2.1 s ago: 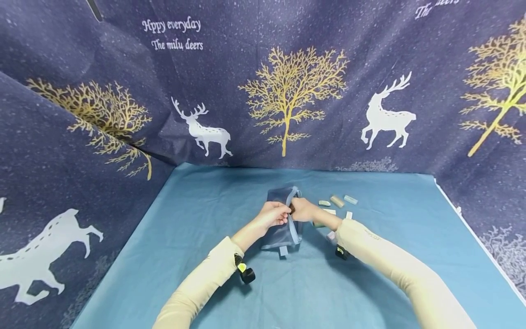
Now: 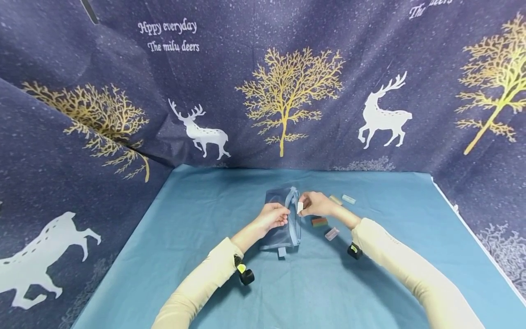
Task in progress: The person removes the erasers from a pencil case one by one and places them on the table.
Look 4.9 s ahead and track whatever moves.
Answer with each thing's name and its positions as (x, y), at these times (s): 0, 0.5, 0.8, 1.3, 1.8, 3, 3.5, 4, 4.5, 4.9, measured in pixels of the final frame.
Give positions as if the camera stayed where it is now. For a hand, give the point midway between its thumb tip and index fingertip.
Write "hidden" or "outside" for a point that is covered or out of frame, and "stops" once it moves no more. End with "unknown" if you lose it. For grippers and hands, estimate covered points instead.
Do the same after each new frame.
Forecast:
white eraser: (300, 207) (304, 206) (305, 205) (308, 204) (310, 202) stops
right hand: (299, 211) (303, 209) (303, 208) (306, 205) (308, 203) (312, 199) stops

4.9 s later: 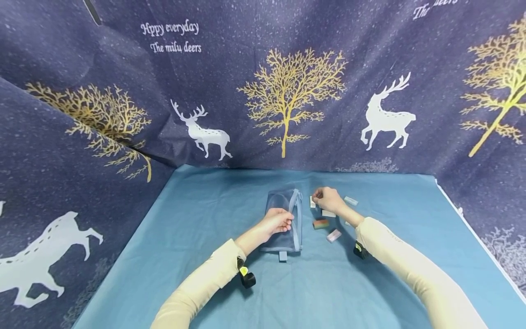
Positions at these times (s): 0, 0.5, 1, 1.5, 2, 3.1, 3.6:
right hand: (313, 199) (308, 203) (301, 211) (296, 214) (293, 216) (290, 220) (294, 221)

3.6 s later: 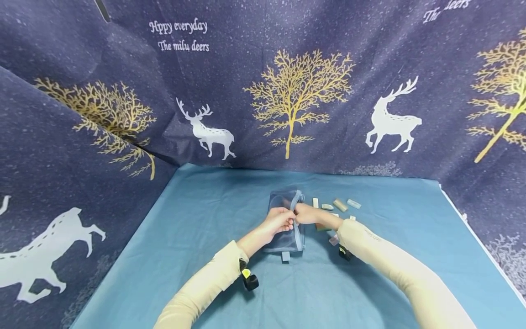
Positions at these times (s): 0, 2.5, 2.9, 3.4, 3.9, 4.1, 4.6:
right hand: (297, 222) (284, 220) (291, 220) (290, 219) (292, 217) (293, 217) (299, 215)

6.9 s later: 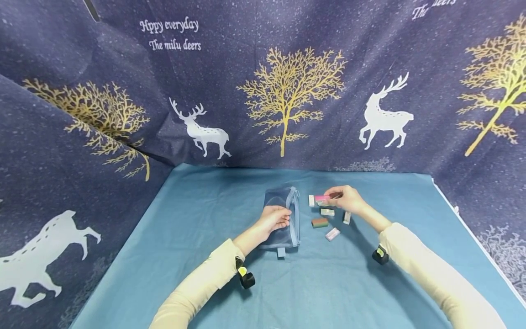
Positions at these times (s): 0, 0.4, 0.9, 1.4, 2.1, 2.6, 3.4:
bright pink eraser: (321, 198) (328, 196) (331, 195) (339, 195) (348, 193) (351, 194) (354, 194)
right hand: (325, 199) (332, 196) (335, 196) (342, 195) (351, 194) (354, 196) (357, 195)

